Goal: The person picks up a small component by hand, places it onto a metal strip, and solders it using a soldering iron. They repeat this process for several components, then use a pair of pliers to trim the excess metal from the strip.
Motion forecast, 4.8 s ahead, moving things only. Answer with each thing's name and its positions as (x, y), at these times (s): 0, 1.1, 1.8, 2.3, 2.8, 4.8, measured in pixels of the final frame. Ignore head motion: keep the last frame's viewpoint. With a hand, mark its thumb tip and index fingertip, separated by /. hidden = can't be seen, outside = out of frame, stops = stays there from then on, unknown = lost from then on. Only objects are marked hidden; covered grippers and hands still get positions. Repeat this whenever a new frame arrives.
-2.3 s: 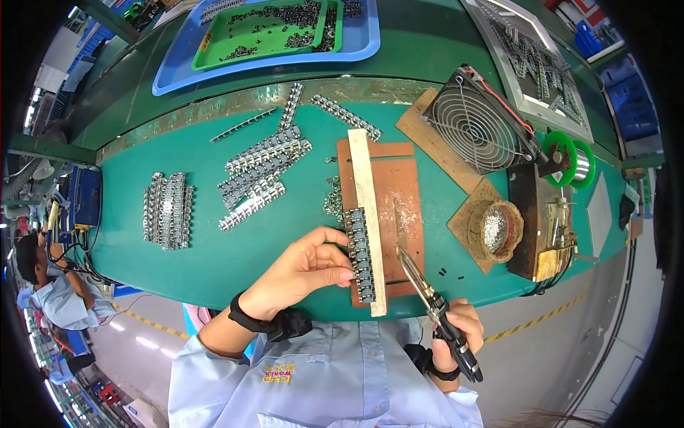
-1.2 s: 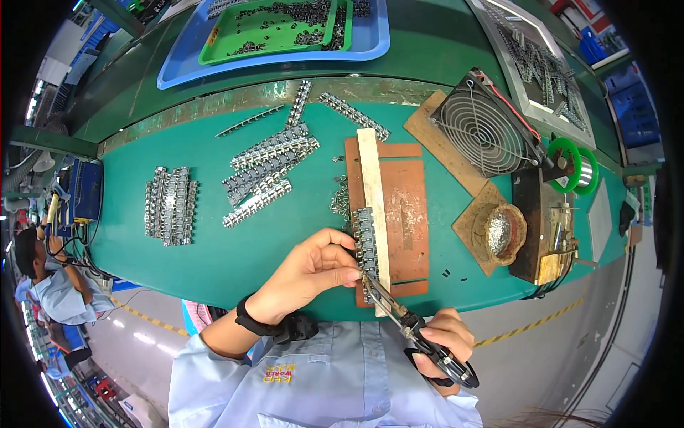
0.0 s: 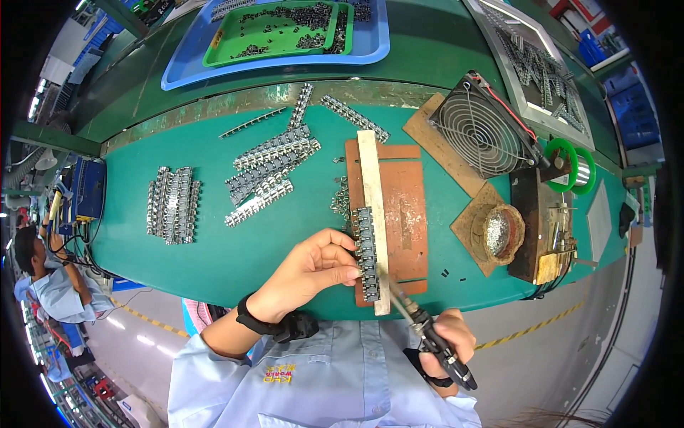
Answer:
black soldering iron: (426, 328) (448, 277) (446, 279) (445, 278) (452, 287) (417, 336)
left hand: (355, 273)/(355, 250) (337, 236)/(339, 223) (342, 283)/(343, 279) (350, 280)/(351, 267) stops
right hand: (415, 352)/(434, 326) (437, 297)/(456, 275) (433, 296)/(454, 276) (432, 294)/(454, 275) (440, 315)/(459, 293) (409, 359)/(432, 339)

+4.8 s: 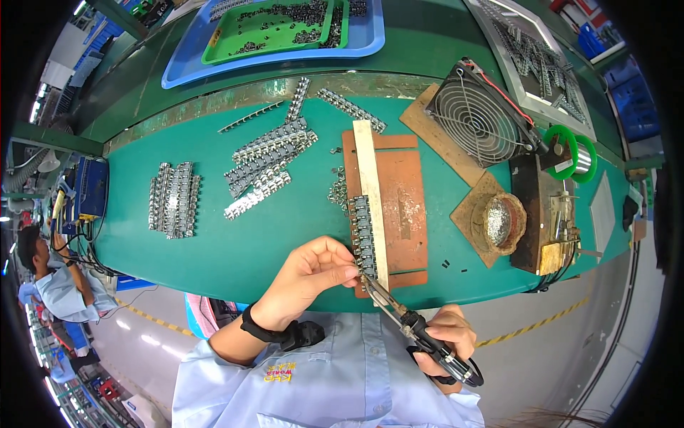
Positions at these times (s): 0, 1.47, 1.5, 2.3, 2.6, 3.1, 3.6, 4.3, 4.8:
black soldering iron: (418, 328) (465, 260) (465, 259) (468, 269) (466, 259) (464, 260) (458, 261) (458, 261) (452, 262)
left hand: (353, 271)/(349, 262) (208, 307)/(207, 316) (212, 307)/(211, 316) (184, 293)/(210, 304) (211, 287)/(239, 294) (324, 173)/(326, 148) (336, 213)/(343, 189) (333, 227)/(338, 219) (326, 226)/(329, 217)
right hand: (410, 352)/(433, 331) (451, 270)/(473, 254) (451, 270)/(473, 254) (451, 278)/(473, 261) (454, 274)/(476, 257) (451, 274)/(473, 258) (443, 277)/(467, 258) (443, 279)/(468, 262) (439, 281)/(464, 264)

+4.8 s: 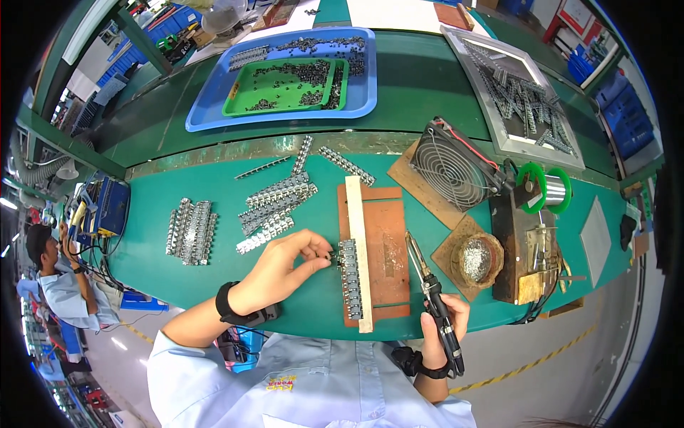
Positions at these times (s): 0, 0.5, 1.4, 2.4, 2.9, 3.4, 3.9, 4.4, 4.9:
black soldering iron: (433, 296) (431, 296) (432, 296) (433, 296) (407, 361) stops
small black component: hidden (326, 273) (347, 308) stops
left hand: (321, 263)/(324, 256) (318, 277)/(321, 273) (341, 309)/(341, 291) (344, 312)/(343, 292) stops
right hand: (420, 314)/(443, 298) (416, 313)/(438, 298) (419, 311)/(440, 294) (418, 313)/(440, 295) (395, 383)/(422, 363) (391, 383)/(417, 363) (390, 383)/(416, 364) (391, 385)/(415, 366) (396, 384)/(419, 363)

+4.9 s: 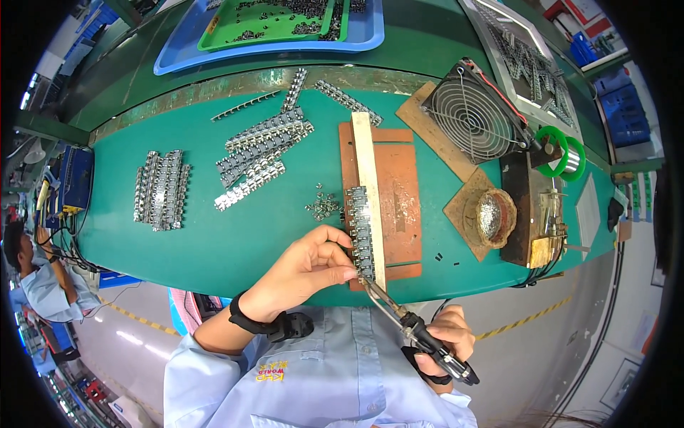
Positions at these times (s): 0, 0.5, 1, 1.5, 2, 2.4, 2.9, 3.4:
black soldering iron: (417, 328) (478, 280) (438, 259) (438, 260) (437, 261) (437, 260) (437, 261) (443, 303)
small black component: hidden hidden hidden hidden (341, 271) (350, 280) (356, 279) (357, 279)
left hand: (352, 275)/(351, 248) (350, 273)/(350, 252) (315, 244)/(312, 231) (312, 240)/(308, 232) (329, 278)/(329, 274) (343, 284)/(344, 275) (348, 279)/(347, 256) (349, 278)/(349, 256)
right hand: (410, 354)/(435, 331) (459, 290)/(484, 278) (424, 279)/(448, 262) (421, 277)/(448, 261) (422, 277)/(447, 260) (420, 274)/(447, 259) (419, 275)/(447, 260) (436, 329)/(454, 303)

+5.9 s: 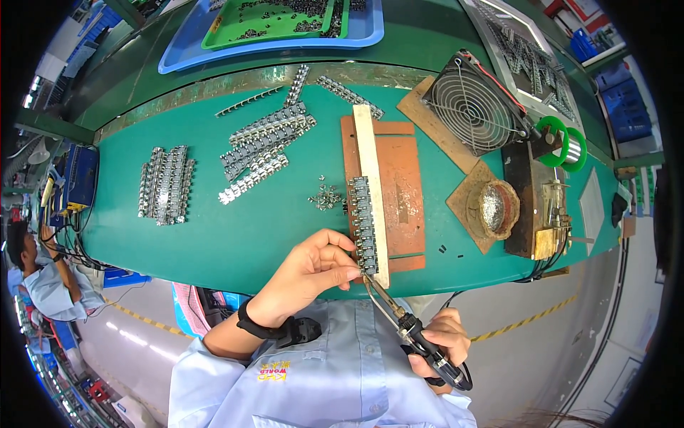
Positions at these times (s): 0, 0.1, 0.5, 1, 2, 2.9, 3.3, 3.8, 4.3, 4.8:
black soldering iron: (414, 331) (414, 331) (427, 327) (484, 273) (425, 252) (427, 253) (427, 251) (426, 251) (427, 250) (441, 240)
gray metal component strip: (363, 225) (363, 225) (363, 225) (363, 225) (375, 229) (382, 211) (381, 209) (380, 210) (382, 221) (401, 272)
left hand: (355, 272)/(352, 250) (355, 273)/(354, 250) (355, 271)/(353, 250) (349, 264)/(356, 248) (373, 276)/(367, 248) (383, 260)/(373, 225) (383, 254)/(373, 221) (381, 256)/(372, 220) (375, 273)/(371, 220) (375, 320)/(385, 285)
right hand: (404, 353)/(428, 334) (404, 353)/(429, 333) (421, 354)/(447, 327) (468, 276)/(487, 264) (400, 273)/(415, 263) (399, 272)/(417, 262) (400, 271)/(417, 262) (401, 272)/(417, 261) (400, 270)/(417, 260) (413, 271)/(438, 242)

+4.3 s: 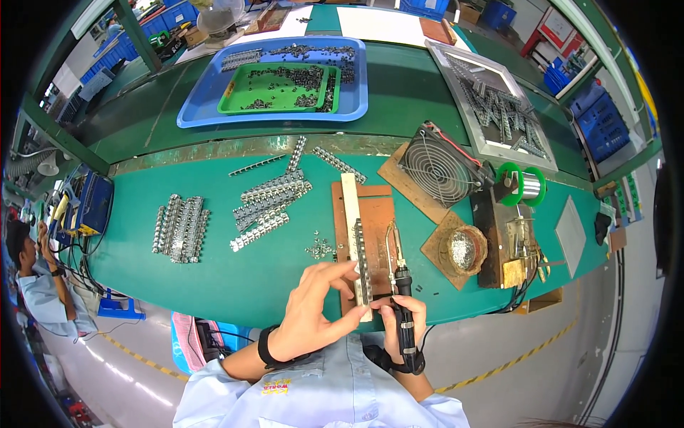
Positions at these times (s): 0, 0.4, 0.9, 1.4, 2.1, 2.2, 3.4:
black soldering iron: (404, 289) (413, 277) (404, 281) (405, 281) (405, 278) (406, 278) (414, 322)
gray metal component strip: (362, 264) (380, 304) (363, 309) (362, 310) (344, 286) (344, 286) (352, 286)
left hand: (359, 306)/(353, 263) (361, 345)/(367, 314) (348, 317)/(353, 307) (346, 317)/(346, 311) (331, 289)/(332, 290) (332, 289)/(333, 290) (340, 285)/(343, 289)
right hand: (382, 307)/(396, 297) (390, 304)/(411, 280) (370, 313)/(397, 288) (367, 318)/(395, 295) (384, 297)/(399, 284) (384, 296)/(398, 284) (412, 347)/(425, 315)

